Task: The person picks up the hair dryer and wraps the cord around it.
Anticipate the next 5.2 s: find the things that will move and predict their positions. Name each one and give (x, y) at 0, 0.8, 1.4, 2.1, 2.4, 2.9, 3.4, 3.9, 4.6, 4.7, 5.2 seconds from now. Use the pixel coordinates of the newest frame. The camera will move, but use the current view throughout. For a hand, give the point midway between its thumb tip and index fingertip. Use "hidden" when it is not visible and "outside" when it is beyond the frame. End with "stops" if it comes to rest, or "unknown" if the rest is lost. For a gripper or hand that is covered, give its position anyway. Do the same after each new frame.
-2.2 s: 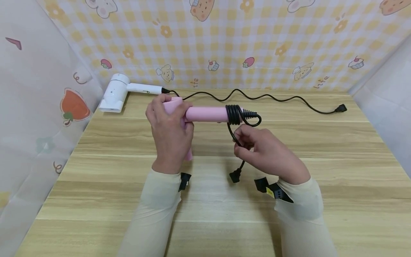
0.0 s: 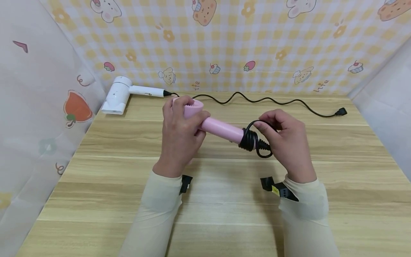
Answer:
pink hair dryer with black cord: (213, 126) (211, 124) (208, 119) (205, 118) (206, 119) (209, 124) (212, 130) (213, 129) (212, 133) stops
left hand: (202, 119) (203, 120) (198, 117) (196, 119) (196, 122) (199, 124) (202, 127) (203, 125) (200, 124) (201, 124) (192, 119)
right hand: (256, 123) (249, 126) (247, 130) (233, 137) (232, 137) (235, 141) (235, 145) (234, 147) (234, 152) (235, 150) (239, 143)

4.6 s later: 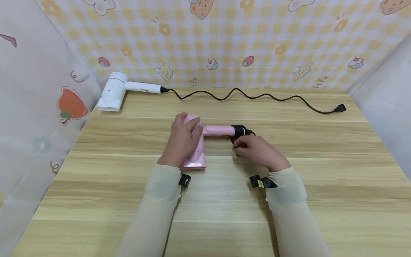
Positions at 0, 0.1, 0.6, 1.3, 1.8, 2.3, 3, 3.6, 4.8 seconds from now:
white hair dryer with black cord: (131, 86) (131, 86) (131, 86) (131, 86) (133, 86) (145, 94) (154, 102) (157, 105) (187, 105)
left hand: (198, 121) (199, 121) (189, 116) (123, 91) (122, 87) (134, 91) (147, 98) (148, 106) (175, 107)
right hand: (232, 150) (234, 148) (237, 141) (203, 111) (191, 97) (197, 104) (225, 109) (216, 108) (244, 114)

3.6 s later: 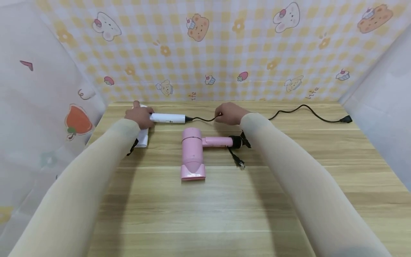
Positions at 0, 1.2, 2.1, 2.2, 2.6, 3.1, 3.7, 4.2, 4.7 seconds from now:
white hair dryer with black cord: (159, 118) (187, 118) (195, 122) (195, 122) (201, 124) (204, 125) (208, 128) (207, 128) (201, 125)
left hand: (150, 119) (175, 119) (184, 123) (184, 124) (189, 124) (191, 125) (196, 127) (196, 126) (191, 125)
right hand: (214, 119) (239, 124) (234, 139) (233, 140) (236, 141) (245, 129) (251, 127) (246, 129) (247, 135)

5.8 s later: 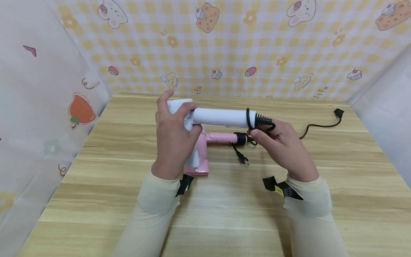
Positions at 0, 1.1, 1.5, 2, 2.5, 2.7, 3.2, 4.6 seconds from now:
white hair dryer with black cord: (206, 116) (205, 117) (204, 117) (210, 120) (211, 121) (213, 122) stops
left hand: (195, 117) (193, 117) (191, 115) (197, 119) (198, 120) (200, 120) (201, 121) (204, 122)
right hand: (249, 134) (252, 139) (246, 141) (251, 136) (253, 131) (256, 128) stops

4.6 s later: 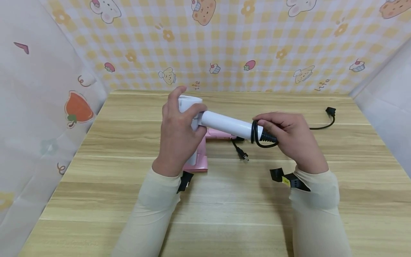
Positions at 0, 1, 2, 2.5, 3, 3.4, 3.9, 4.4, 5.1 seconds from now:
white hair dryer with black cord: (213, 120) (208, 115) (204, 112) (204, 113) (204, 115) (207, 116) (208, 117) (210, 118) (214, 120)
left hand: (201, 119) (196, 114) (192, 111) (192, 112) (193, 114) (194, 115) (196, 116) (197, 116) (201, 118)
right hand: (255, 122) (253, 135) (243, 138) (244, 143) (247, 137) (249, 136) (251, 129) (254, 125) (257, 120)

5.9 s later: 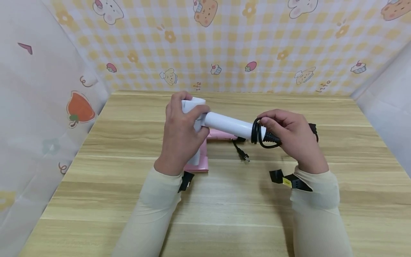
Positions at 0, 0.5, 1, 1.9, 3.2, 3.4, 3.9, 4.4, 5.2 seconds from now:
white hair dryer with black cord: (216, 121) (215, 121) (210, 116) (206, 113) (212, 116) (211, 117) (212, 118) (217, 121) (216, 123)
left hand: (205, 119) (204, 119) (199, 116) (195, 113) (199, 115) (199, 115) (200, 116) (205, 118) (205, 120)
right hand: (258, 120) (254, 121) (249, 131) (244, 138) (252, 131) (253, 129) (254, 126) (260, 118) (259, 120)

